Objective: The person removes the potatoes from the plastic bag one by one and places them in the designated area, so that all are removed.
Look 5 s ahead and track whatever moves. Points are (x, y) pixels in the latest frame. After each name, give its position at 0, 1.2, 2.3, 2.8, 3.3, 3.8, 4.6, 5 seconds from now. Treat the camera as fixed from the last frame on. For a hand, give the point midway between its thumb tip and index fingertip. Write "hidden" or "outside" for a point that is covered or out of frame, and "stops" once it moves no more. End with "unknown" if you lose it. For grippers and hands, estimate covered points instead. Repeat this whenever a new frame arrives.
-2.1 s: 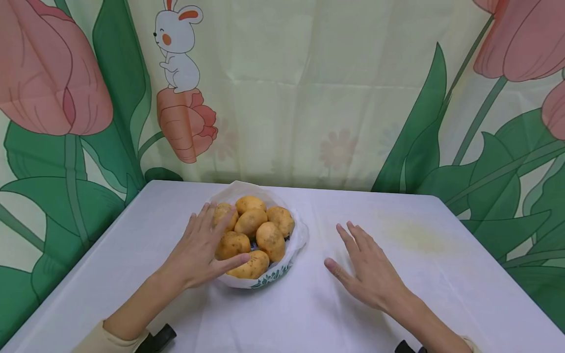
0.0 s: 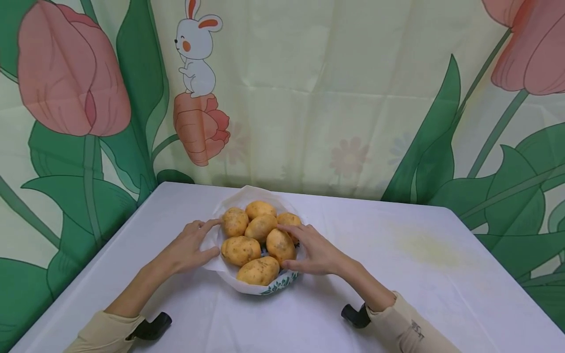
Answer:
oval yellow potato: (281, 246) (285, 244) (325, 231) (333, 227) (333, 225) (326, 224) stops
right hand: (282, 246) (287, 246) (327, 232) (335, 229) (335, 227) (329, 227) (324, 224) (312, 220)

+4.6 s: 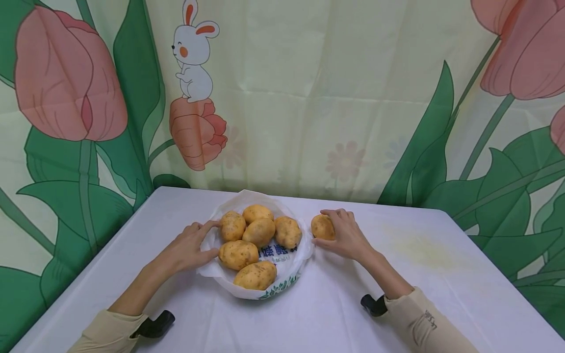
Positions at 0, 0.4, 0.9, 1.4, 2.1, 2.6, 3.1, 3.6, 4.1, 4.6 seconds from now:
spotted yellow potato: (287, 232) (287, 232) (287, 232) (288, 232) (287, 233) (288, 231) (295, 231) (314, 226) (338, 222) (351, 226)
right hand: (321, 227) (309, 223) (293, 226) (286, 230) (288, 235) (290, 233) (298, 233) (317, 229) (341, 224) (354, 226)

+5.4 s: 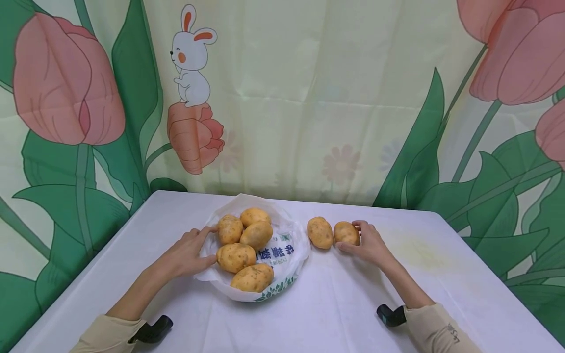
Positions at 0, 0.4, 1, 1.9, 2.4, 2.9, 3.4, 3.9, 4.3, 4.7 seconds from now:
long yellow potato: (252, 278) (252, 278) (252, 278) (252, 278) (250, 280) (250, 278) (257, 271) (276, 259) (295, 249) (317, 237)
right hand: (350, 235) (348, 231) (312, 245) (257, 285) (254, 286) (253, 284) (261, 277) (280, 264) (300, 252) (322, 241)

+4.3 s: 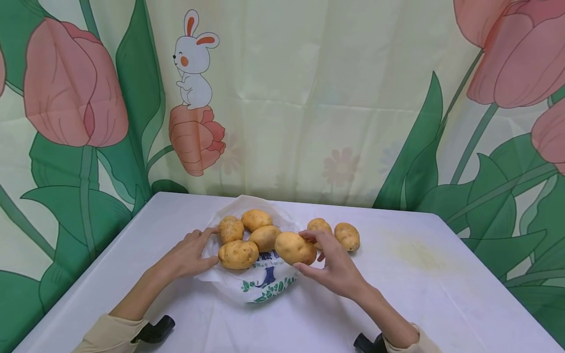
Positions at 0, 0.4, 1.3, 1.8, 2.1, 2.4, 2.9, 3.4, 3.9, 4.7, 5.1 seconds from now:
long yellow potato: (296, 249) (317, 237) (356, 227) (368, 227) (372, 228) (374, 231) (374, 237) (372, 240) (377, 240) stops
right hand: (301, 252) (323, 241) (363, 229) (376, 225) (378, 225) (381, 228) (381, 232) (381, 235) (383, 235) (357, 230) (336, 233)

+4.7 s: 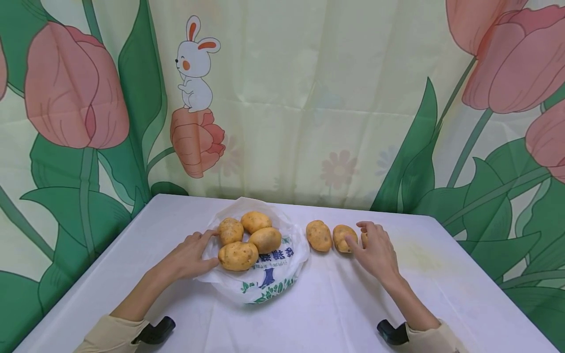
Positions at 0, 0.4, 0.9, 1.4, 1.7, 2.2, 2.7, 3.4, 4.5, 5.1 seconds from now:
plump speckled yellow potato: (238, 256) (238, 256) (238, 256) (238, 256) (238, 256) (238, 256) (238, 256) (237, 257) (243, 254) (260, 250)
right hand: (356, 232) (335, 234) (309, 240) (284, 246) (273, 248) (255, 254) (246, 258) (238, 264) (245, 258) (263, 253)

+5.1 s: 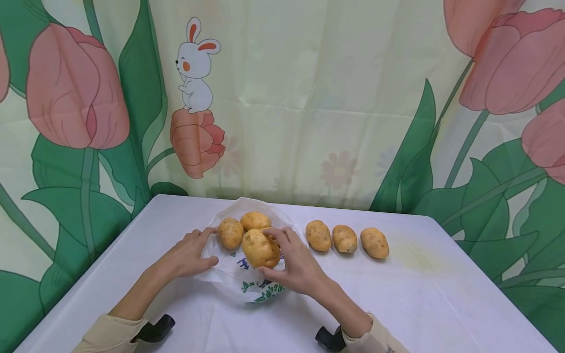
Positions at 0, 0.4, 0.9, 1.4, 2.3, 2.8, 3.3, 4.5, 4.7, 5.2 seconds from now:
plump speckled yellow potato: (260, 249) (275, 250) (298, 249) (311, 251) (321, 267) (321, 268) (320, 269) (319, 279) stops
right hand: (263, 253) (278, 251) (301, 251) (316, 253) (327, 268) (327, 268) (326, 266) (287, 246) (283, 246) (271, 248)

